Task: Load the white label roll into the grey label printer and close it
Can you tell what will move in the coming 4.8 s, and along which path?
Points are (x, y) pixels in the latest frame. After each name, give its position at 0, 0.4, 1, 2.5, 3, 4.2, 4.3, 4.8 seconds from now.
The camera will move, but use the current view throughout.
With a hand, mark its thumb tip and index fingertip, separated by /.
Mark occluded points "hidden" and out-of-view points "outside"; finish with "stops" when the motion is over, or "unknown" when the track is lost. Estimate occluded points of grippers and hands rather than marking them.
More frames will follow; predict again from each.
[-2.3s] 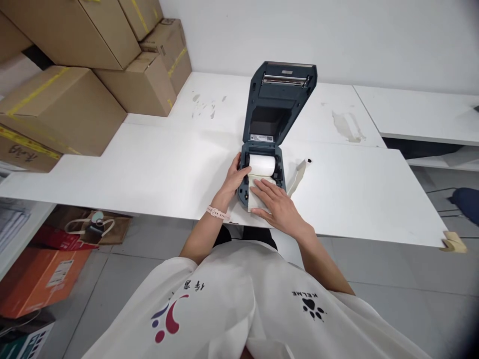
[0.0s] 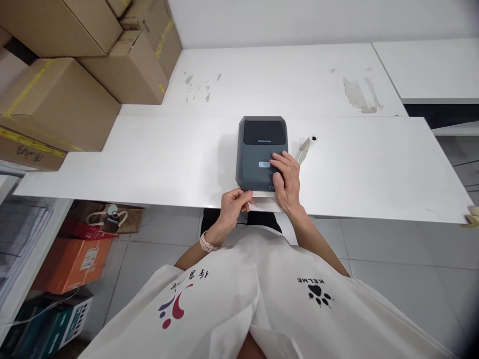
grey label printer: (263, 155) (262, 154) (267, 150) (262, 141) stops
large white label roll: hidden hidden hidden (324, 98) (299, 124) stops
small white label roll: (311, 142) (311, 142) (311, 142) (311, 142) (311, 142) (257, 154) stops
left hand: (254, 190)/(248, 202) (240, 186)/(242, 201) (227, 168)/(235, 147) (240, 155)/(240, 144) (241, 156)/(240, 144) (248, 153)/(236, 138) (249, 153)/(235, 137) (254, 150)/(243, 138)
right hand: (277, 176)/(269, 162) (267, 173)/(262, 168) (301, 173)/(303, 142) (313, 115)/(324, 74) (308, 128)/(314, 108) (261, 180)/(252, 174) (262, 181)/(252, 175) (268, 185)/(257, 181)

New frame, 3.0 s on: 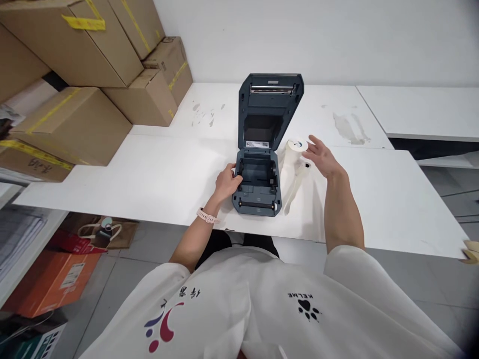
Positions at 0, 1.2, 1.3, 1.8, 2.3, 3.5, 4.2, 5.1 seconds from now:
grey label printer: (259, 165) (259, 165) (259, 165) (258, 165) (258, 168) (258, 180) (260, 180) (260, 165)
small white label roll: (305, 169) (253, 178) (253, 178) (256, 179) (256, 179) hidden hidden (255, 177)
left hand: (238, 179)/(239, 167) (245, 177)/(235, 162) (246, 177)/(234, 161) (251, 175)/(241, 162) (234, 188)/(229, 179) (255, 219)/(250, 234) (234, 201)/(244, 188) (244, 179)/(239, 154)
right hand: (302, 157)/(307, 140) (256, 204)/(248, 197) (257, 206)/(248, 199) (262, 210)/(252, 205) (317, 114)/(287, 106) (272, 197)/(263, 187) (282, 207)/(289, 184) (262, 156)/(253, 152)

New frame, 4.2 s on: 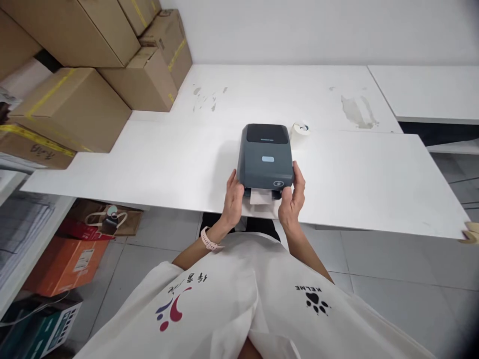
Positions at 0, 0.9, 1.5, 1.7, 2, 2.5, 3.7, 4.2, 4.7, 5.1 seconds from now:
grey label printer: (266, 162) (264, 150) (263, 150) (262, 150) (262, 150) (263, 150) (262, 149) (262, 149) (265, 159) (263, 163)
large white label roll: (299, 136) (299, 136) (299, 136) (299, 136) (299, 136) (305, 126) (259, 155) (255, 168) stops
small white label roll: hidden (259, 160) (313, 159) (311, 161) stops
left hand: (240, 183)/(249, 171) (248, 164)/(243, 138) (246, 165)/(238, 141) (246, 165)/(238, 141) (246, 164)/(237, 140) (247, 164)/(237, 140) (248, 163)/(242, 142) (254, 182)/(237, 164) unknown
right hand: (288, 189)/(295, 165) (267, 139)/(257, 135) (307, 166)/(305, 156) (306, 166)/(309, 157) (303, 146)/(309, 125) (285, 138)/(281, 126) (249, 202)/(247, 176) (315, 113)/(316, 87) (318, 138)/(286, 136) (278, 183)/(269, 171)

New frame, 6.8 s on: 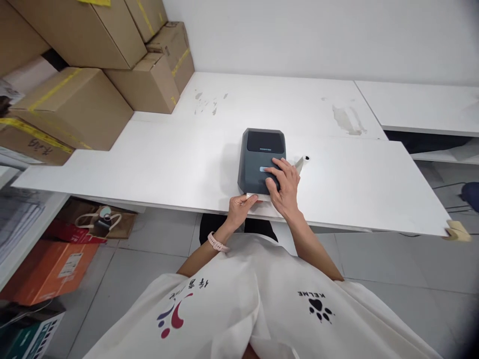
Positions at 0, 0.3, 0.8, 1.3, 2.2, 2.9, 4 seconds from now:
grey label printer: (262, 162) (262, 163) (262, 163) (265, 153) (263, 148) stops
large white label roll: (259, 159) (259, 159) (259, 159) (259, 159) (261, 156) (298, 138) (298, 139)
small white label roll: (305, 161) (305, 161) (305, 161) (305, 161) (305, 161) (305, 161) (258, 163)
left hand: (257, 196)/(259, 204) (257, 197)/(259, 204) (236, 185)/(236, 170) (242, 159)/(239, 145) (244, 165)/(243, 147) stops
right hand: (267, 180)/(264, 171) (272, 187)/(287, 167) (285, 187)/(292, 173) (299, 145)/(310, 123) (259, 168)/(249, 153) (294, 143)/(300, 124) (262, 168)/(253, 163)

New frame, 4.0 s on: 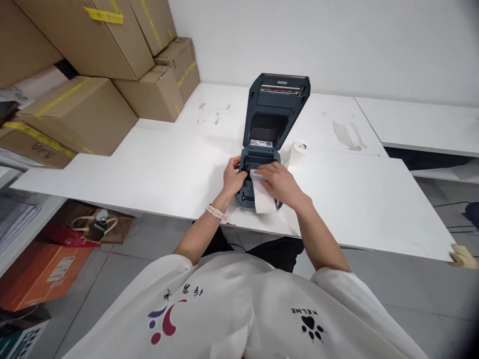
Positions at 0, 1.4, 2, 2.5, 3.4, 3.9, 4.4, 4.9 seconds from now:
grey label printer: (261, 163) (261, 164) (261, 164) (262, 178) (262, 178) (262, 176) (264, 160) (261, 161)
left hand: (245, 175)/(243, 158) (250, 174)/(245, 156) (256, 202)/(238, 179) unknown
right hand: (261, 181)/(252, 175) (239, 222)/(241, 194) (327, 84)/(327, 73) (282, 188)/(268, 178) (274, 195)/(265, 184) (264, 202)/(267, 182) (307, 75)/(312, 42) (259, 172)/(251, 170)

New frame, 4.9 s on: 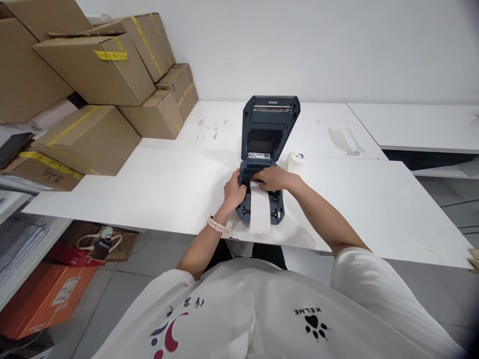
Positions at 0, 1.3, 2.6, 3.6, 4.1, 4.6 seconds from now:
grey label printer: (260, 173) (259, 176) (261, 175) (261, 174) (262, 186) (262, 189)
large white label roll: (295, 163) (308, 156) (259, 181) (259, 180) hidden hidden
small white label roll: (258, 185) hidden (309, 188) stops
left hand: (244, 188)/(241, 168) (242, 188)/(240, 168) (242, 187)/(241, 169) (253, 201)/(241, 186) (240, 196)/(234, 187) (247, 204)/(241, 196)
right hand: (259, 183)/(251, 182) (310, 148)/(296, 146) (248, 223)/(247, 201) (310, 82)/(286, 89) (278, 200)/(264, 188) (275, 205)/(263, 190)

